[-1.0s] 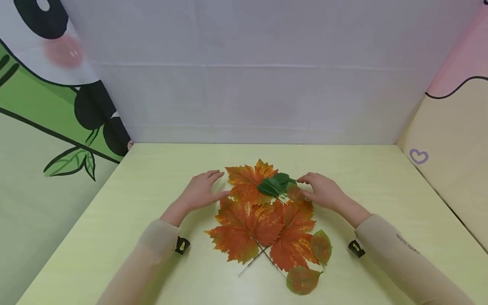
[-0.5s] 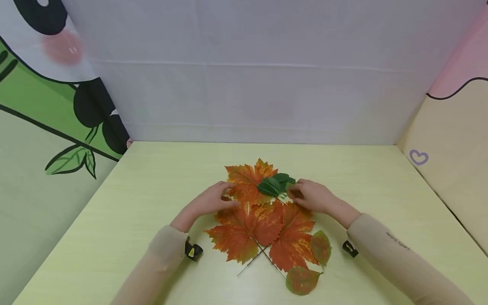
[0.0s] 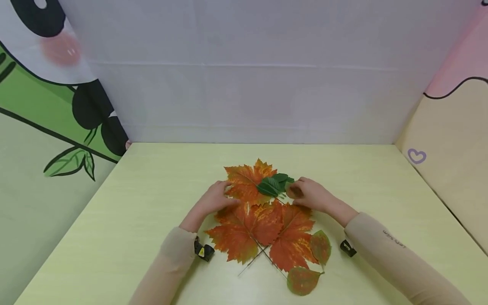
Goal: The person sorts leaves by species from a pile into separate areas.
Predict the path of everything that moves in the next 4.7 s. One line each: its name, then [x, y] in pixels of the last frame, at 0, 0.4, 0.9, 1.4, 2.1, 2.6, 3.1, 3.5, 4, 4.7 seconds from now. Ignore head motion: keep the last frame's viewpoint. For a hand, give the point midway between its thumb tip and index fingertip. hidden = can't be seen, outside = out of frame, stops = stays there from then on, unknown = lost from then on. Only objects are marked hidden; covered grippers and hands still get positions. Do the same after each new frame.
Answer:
small orange oval leaf: [293, 192] [294, 186] [301, 178] [322, 165] [345, 156] [359, 156] [366, 156] [372, 156] stops
right hand: [284, 194] [285, 187] [296, 179] [318, 163] [341, 154] [356, 154] unknown

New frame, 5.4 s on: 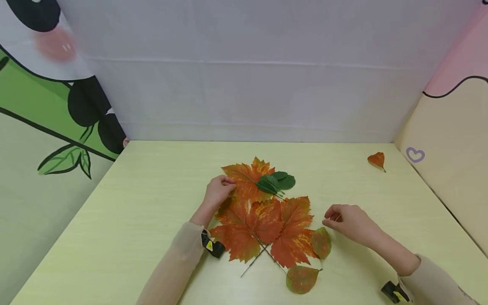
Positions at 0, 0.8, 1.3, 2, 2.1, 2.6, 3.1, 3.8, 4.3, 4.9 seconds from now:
small orange-green oval leaf: [321, 243] [321, 242] [322, 243] [324, 233] [325, 232] [332, 209] [340, 190] [351, 172] [356, 164] [362, 161]
right hand: [317, 220] [308, 246] [312, 244] [318, 234] [319, 231] [329, 210] [337, 190] [348, 170] [351, 164] [360, 160]

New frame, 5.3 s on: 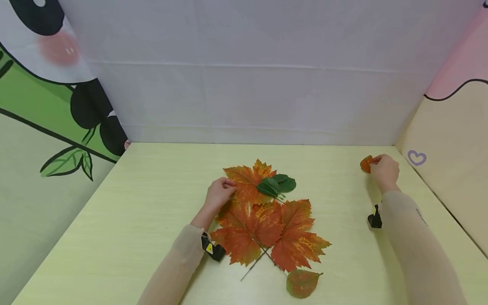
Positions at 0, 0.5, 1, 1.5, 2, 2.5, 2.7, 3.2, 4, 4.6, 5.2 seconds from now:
round orange-green leaf: [302, 284] [302, 284] [302, 284] [302, 284] [302, 284] [302, 284] [302, 284] [300, 287] [301, 291] [298, 282] [298, 269]
right hand: [365, 163] [366, 161] [369, 161] [374, 167] [351, 177] [324, 209] [312, 231] [295, 279] [286, 292] [290, 282] [295, 269]

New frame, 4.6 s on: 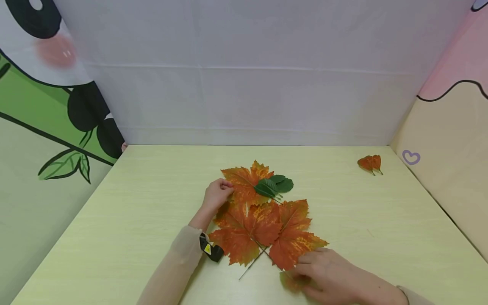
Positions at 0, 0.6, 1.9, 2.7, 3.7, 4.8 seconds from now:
round orange-green leaf: [296, 281] [296, 268] [324, 201] [340, 176] [356, 163] [357, 164]
right hand: [288, 281] [293, 268] [322, 202] [336, 175] [352, 160] [360, 161]

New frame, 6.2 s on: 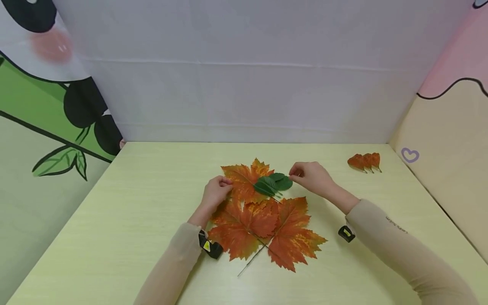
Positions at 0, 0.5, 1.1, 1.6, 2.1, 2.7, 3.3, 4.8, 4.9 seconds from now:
small green leaf: [265, 186] [264, 186] [263, 185] [263, 185] [274, 177] [316, 171] [354, 176] [389, 184] [389, 184]
right hand: [282, 177] [261, 190] [260, 192] [260, 188] [271, 178] [314, 172] [349, 177] [385, 183] [383, 181]

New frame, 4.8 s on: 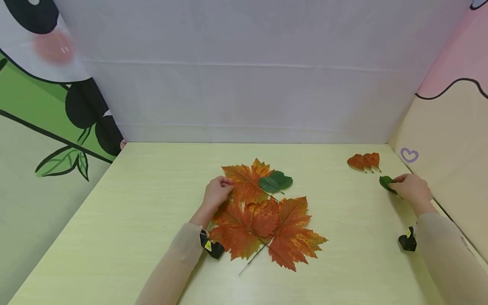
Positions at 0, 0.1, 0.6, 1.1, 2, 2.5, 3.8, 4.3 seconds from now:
small green leaf: [268, 185] [268, 185] [268, 185] [268, 185] [268, 184] [269, 183] [317, 174] [348, 178]
right hand: [384, 183] [382, 180] [352, 166] [316, 167] [268, 184] [267, 187] [314, 179] [343, 181]

